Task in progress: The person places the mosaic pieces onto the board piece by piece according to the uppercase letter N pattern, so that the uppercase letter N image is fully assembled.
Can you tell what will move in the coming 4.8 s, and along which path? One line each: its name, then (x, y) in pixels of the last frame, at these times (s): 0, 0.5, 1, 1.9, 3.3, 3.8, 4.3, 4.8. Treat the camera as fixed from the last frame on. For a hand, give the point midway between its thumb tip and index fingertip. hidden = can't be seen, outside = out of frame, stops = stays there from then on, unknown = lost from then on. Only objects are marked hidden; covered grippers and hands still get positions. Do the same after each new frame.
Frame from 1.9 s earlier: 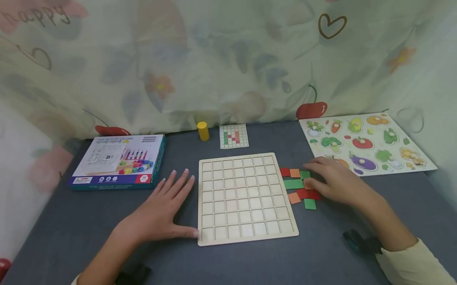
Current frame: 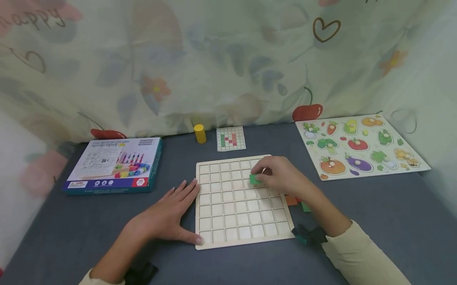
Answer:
green square mosaic tile: (255, 180) (227, 183) (215, 187) stops
green square mosaic tile: (286, 186) (286, 186) (286, 186) hidden (285, 184) (265, 187) (236, 193) (216, 198)
right hand: (252, 175) (226, 179) (215, 184) (262, 186) (284, 182) (265, 184) (236, 189) (217, 193)

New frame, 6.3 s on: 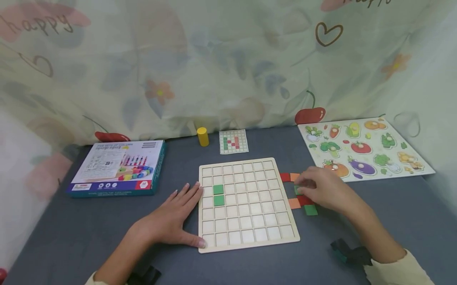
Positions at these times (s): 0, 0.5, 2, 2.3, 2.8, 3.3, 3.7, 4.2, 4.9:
green square mosaic tile: (299, 190) (300, 190) (267, 196) (247, 203) (221, 211) stops
right hand: (292, 188) (298, 189) (268, 193) (248, 199) (224, 206) (222, 209) (238, 206) (295, 209) (309, 213)

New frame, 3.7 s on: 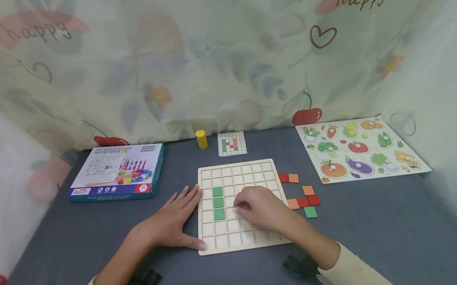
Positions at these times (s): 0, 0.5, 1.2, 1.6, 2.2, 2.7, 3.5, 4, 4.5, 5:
green square mosaic tile: (311, 212) (311, 213) (311, 214) (310, 216) (293, 212) (260, 217) (220, 227) stops
right hand: (237, 208) (294, 209) (308, 213) (307, 213) (292, 207) (261, 211) (223, 224) (240, 209) (281, 172) (282, 177)

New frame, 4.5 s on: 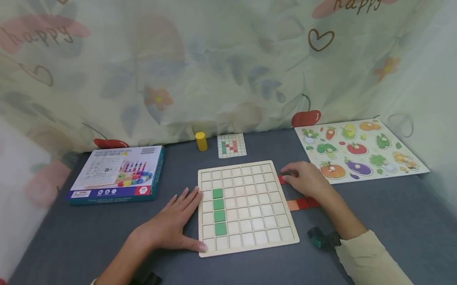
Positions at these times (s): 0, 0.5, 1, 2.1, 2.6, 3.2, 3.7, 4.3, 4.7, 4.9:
red square mosaic tile: (282, 180) (284, 179) (284, 178) (246, 195) (229, 203) stops
right hand: (281, 174) (282, 178) (284, 175) (247, 190) (230, 199) (231, 201) (264, 201) (300, 203) stops

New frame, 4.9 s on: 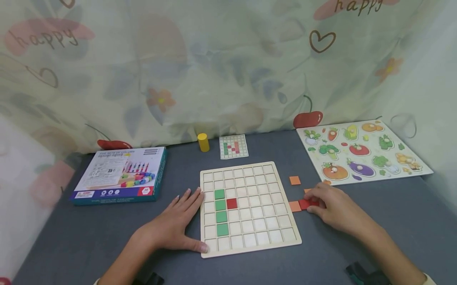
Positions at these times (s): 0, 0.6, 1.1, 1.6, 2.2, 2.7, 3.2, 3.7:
red square mosaic tile: (304, 204) (292, 205) (267, 209) (247, 213) stops
right hand: (302, 203) (290, 203) (268, 207) (249, 211) (244, 211) (246, 211) (280, 205) (314, 204)

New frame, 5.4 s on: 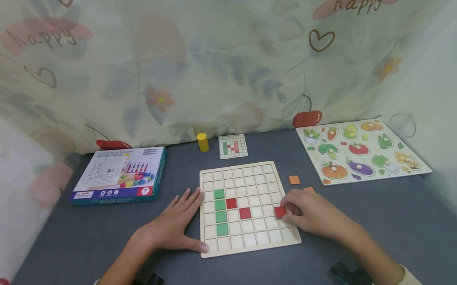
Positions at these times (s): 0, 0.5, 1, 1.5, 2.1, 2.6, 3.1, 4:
red square mosaic tile: (280, 212) (258, 223) stops
orange square mosaic tile: (295, 204) (295, 204) (295, 204) (293, 205) (294, 202) (294, 207) (297, 202) (257, 211)
right hand: (281, 212) (262, 222) (263, 222) (288, 203) (291, 201) (291, 203) (295, 198) (258, 207)

